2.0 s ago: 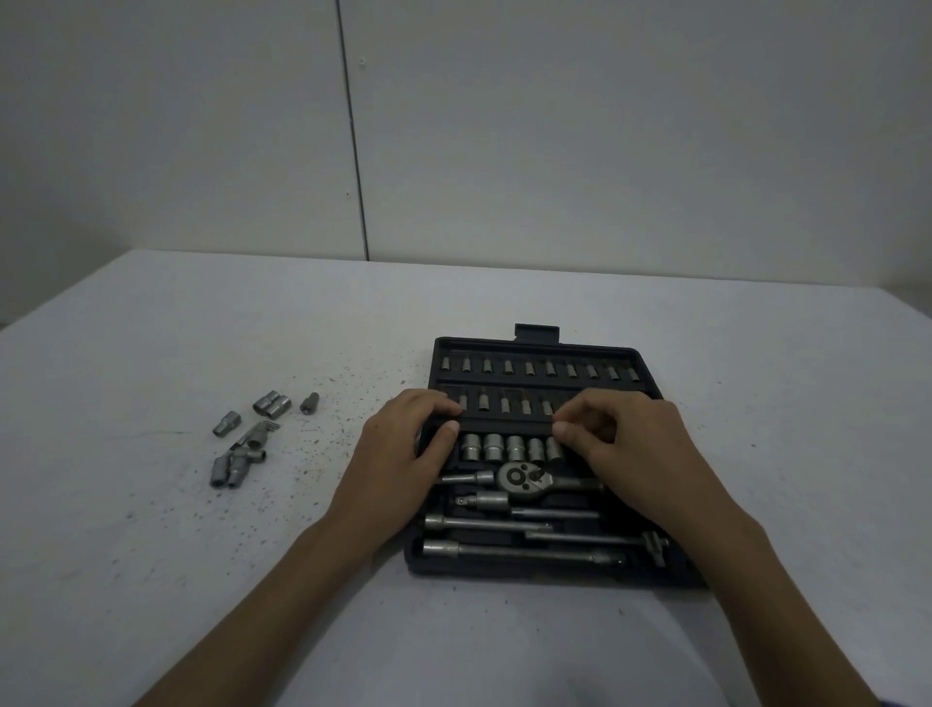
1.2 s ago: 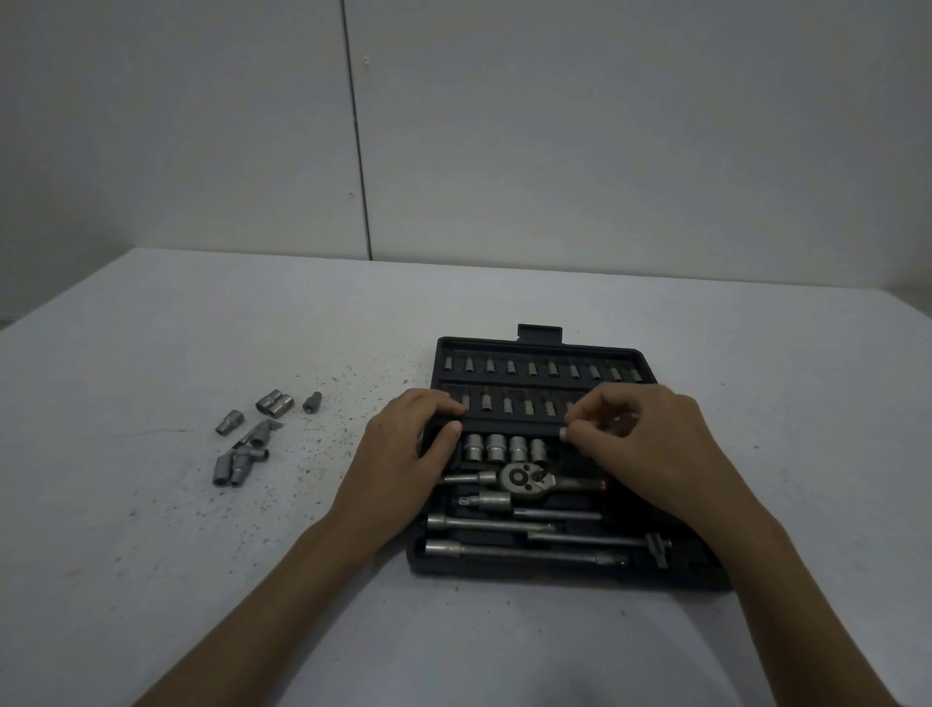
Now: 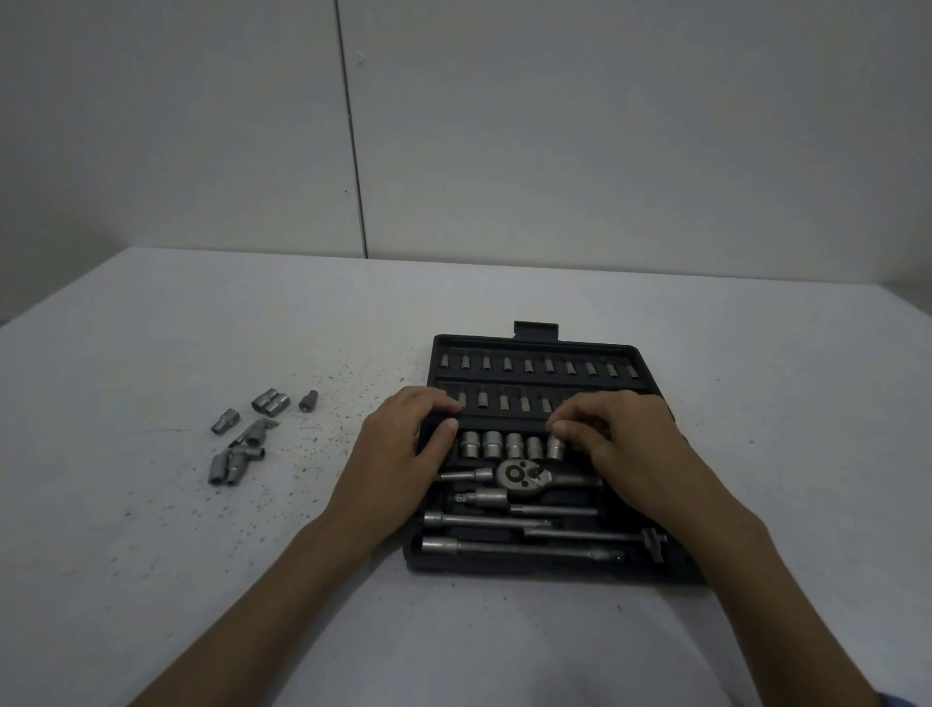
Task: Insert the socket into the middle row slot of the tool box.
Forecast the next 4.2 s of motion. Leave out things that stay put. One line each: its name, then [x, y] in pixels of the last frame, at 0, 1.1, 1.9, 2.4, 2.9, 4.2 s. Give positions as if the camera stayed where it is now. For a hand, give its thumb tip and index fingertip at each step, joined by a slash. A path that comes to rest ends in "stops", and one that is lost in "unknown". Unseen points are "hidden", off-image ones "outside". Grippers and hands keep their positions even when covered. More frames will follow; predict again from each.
short chrome socket: [555, 446] hidden [552, 443] [547, 446] [529, 447] [529, 447]
short chrome socket: [534, 446] [539, 440] hidden hidden hidden [555, 445]
right hand: [555, 420]/[543, 427] [543, 430]/[537, 432] [541, 452]/[566, 441] [552, 444]/[543, 424] [564, 444]/[556, 431] [561, 461]/[560, 458]

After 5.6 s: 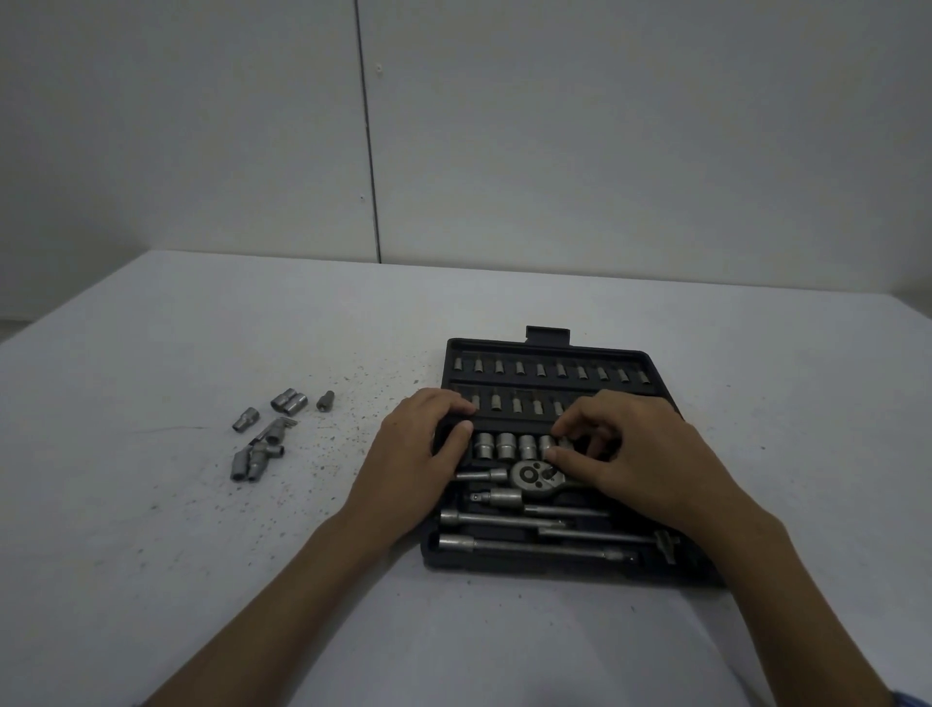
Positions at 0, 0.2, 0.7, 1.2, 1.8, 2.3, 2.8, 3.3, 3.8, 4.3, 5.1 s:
small chrome socket: [284, 398] [284, 398] [284, 398] [284, 398] [284, 398] [284, 398] [284, 398] [286, 402] [285, 399] [290, 396] [423, 392]
left hand: [467, 418]/[476, 406] [468, 418]/[476, 405] [462, 437]/[470, 420] [304, 449]/[310, 433] [253, 452]/[265, 452] [240, 451]/[262, 445] [258, 401]/[274, 383] [264, 401]/[291, 387] [276, 395]/[291, 383] [280, 389]/[290, 378] [428, 384]/[434, 377]
right hand: [544, 451]/[554, 439] [545, 446]/[554, 439] [474, 437]/[468, 418] [366, 455]/[358, 444] [371, 462]/[360, 458] [372, 459]/[360, 455] [371, 461]/[360, 458] [372, 460]/[361, 457] [371, 461]/[360, 459] [347, 454]/[337, 441] [449, 394]/[447, 347]

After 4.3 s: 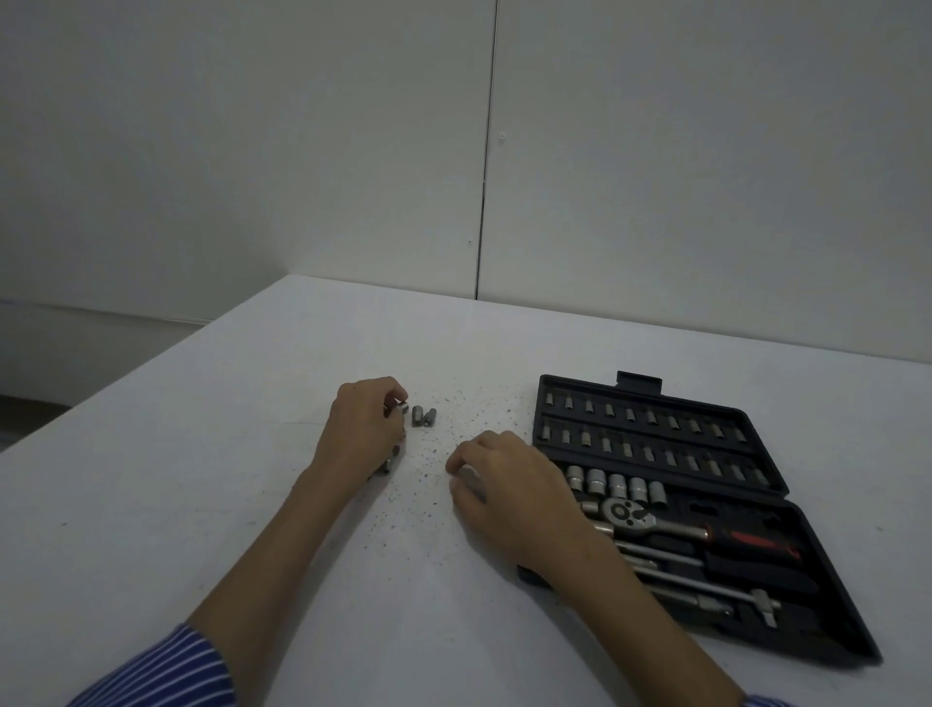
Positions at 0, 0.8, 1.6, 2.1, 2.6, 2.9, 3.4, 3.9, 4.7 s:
small chrome socket: [400, 408] [526, 418] [626, 458] [662, 466] [679, 493] [675, 494] [689, 481] [677, 495] [675, 493]
left hand: [393, 401]/[401, 393] [530, 412]/[536, 406] [620, 460]/[624, 453] [606, 466]/[614, 461] [604, 467]/[615, 463] [602, 467]/[614, 465] stops
right hand: [453, 464]/[441, 452] [549, 423]/[550, 380] [619, 467]/[617, 449] [665, 459]/[655, 446] [678, 477]/[672, 474] [681, 483]/[688, 484] [680, 480]/[694, 477] [675, 487]/[669, 471] [676, 498]/[676, 484]

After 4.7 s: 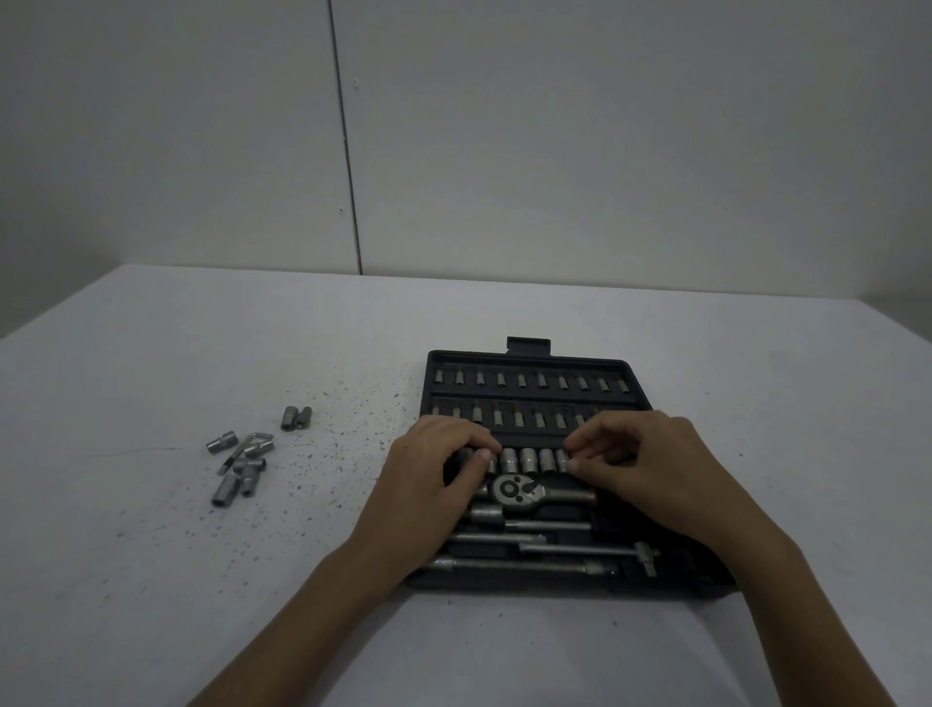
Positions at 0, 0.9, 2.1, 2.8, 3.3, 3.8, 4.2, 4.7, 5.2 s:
slim chrome socket: [226, 490] [226, 490] hidden [206, 508] [367, 444] [504, 433] [519, 438] [591, 448] [580, 461]
left hand: [489, 451]/[500, 447] [489, 451]/[499, 446] [229, 472]/[242, 455] [227, 481]/[241, 473] [358, 430]/[379, 431] [499, 413]/[502, 427] [497, 432]/[500, 438] [482, 438]/[492, 427] [477, 438]/[490, 428]
right hand: [565, 465]/[564, 451] [548, 472]/[565, 457] [346, 485]/[327, 483] [344, 494]/[331, 497] [411, 461]/[395, 441] [504, 448]/[500, 425] [525, 445]/[522, 430] [587, 439]/[588, 433] [586, 453]/[586, 450]

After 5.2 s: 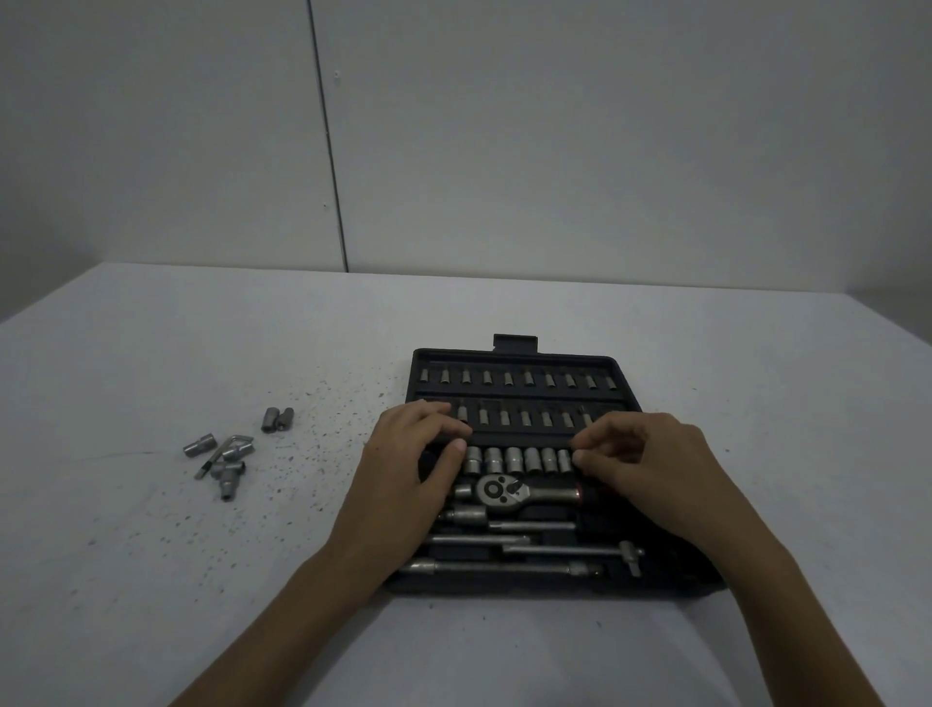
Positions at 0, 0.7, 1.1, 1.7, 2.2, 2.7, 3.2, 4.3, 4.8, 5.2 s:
bunch of thin hex keys: [217, 453] [217, 453] [217, 453] [217, 453] [217, 453] [217, 453] hidden hidden [232, 437] [220, 428]
left hand: [461, 439]/[474, 429] [465, 443]/[475, 436] [465, 443]/[478, 439] [465, 445]/[479, 438] [467, 446]/[479, 438] [432, 440]/[443, 433] [264, 421]/[278, 410] [220, 432]/[247, 432] [225, 420]/[255, 425] [241, 414]/[244, 421]
right hand: [571, 453]/[571, 449] [578, 455]/[569, 452] [568, 458]/[566, 453] [565, 460]/[563, 455] [564, 465]/[563, 455] [497, 454]/[487, 442] [333, 452]/[322, 440] [326, 470]/[310, 474] stops

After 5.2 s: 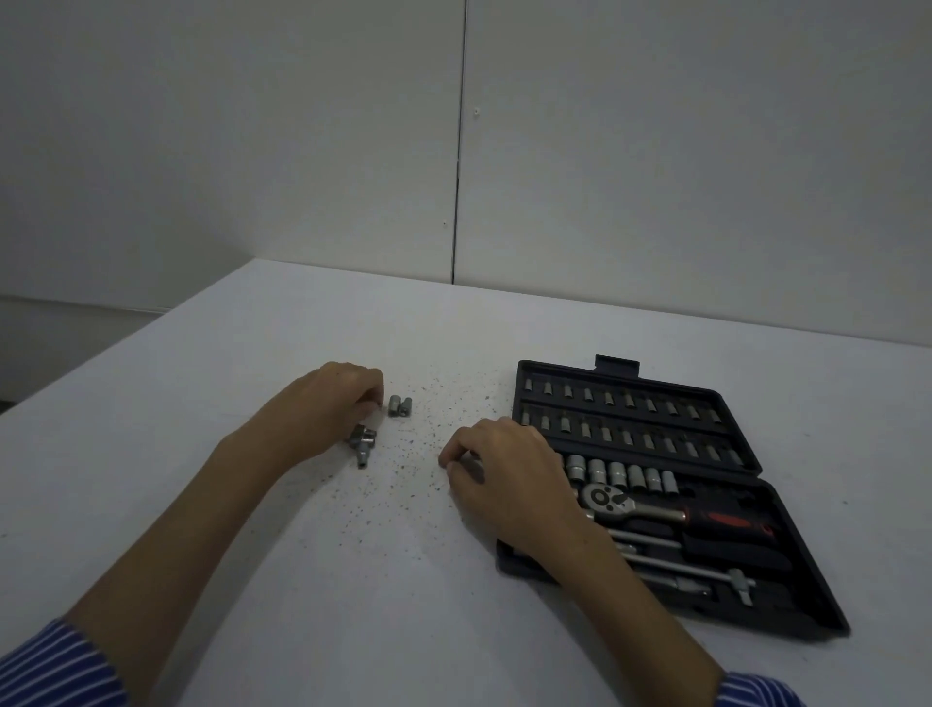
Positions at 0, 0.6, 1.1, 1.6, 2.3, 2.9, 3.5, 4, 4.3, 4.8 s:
bunch of thin hex keys: [364, 405] [377, 378] [503, 420] [534, 413] [535, 435] [532, 427] [529, 426] [532, 447] [529, 455] [534, 444]
left hand: [374, 397]/[375, 404] [378, 358]/[389, 348] [501, 404]/[508, 391] [529, 399]/[546, 388] [505, 441]/[523, 431] [511, 432]/[523, 426] [511, 432]/[518, 424] [522, 451]/[525, 453] [516, 465]/[518, 462] [512, 447]/[521, 442]
right hand: [450, 452]/[434, 454] [464, 432]/[447, 427] [519, 404]/[510, 396] [540, 433]/[540, 427] [557, 429]/[548, 420] [552, 421]/[545, 409] [547, 424]/[538, 409] [536, 435]/[542, 419] [526, 444]/[529, 430] [545, 421]/[547, 409]

